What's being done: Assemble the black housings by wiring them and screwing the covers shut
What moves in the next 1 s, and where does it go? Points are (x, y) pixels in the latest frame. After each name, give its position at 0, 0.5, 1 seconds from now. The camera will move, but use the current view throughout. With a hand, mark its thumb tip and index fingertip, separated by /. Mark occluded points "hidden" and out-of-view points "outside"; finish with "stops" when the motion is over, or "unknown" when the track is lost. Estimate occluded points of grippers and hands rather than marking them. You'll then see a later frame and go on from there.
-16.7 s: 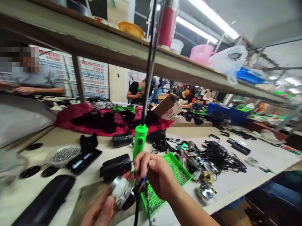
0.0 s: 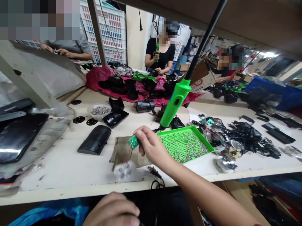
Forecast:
black cylindrical housing with power cord: hidden (103, 165) (85, 168)
round lamp module wired to a green circuit board: (126, 168) (139, 133) (132, 138)
right hand: (136, 131)/(136, 137) (147, 100)/(146, 107) (140, 113)/(141, 114)

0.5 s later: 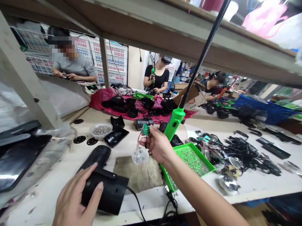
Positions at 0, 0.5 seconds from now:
black cylindrical housing with power cord: (106, 190) (89, 195)
round lamp module wired to a green circuit board: (141, 154) (134, 159)
left hand: (102, 181)/(97, 164) (138, 166)/(132, 152)
right hand: (148, 123)/(147, 128) (142, 133)/(143, 135)

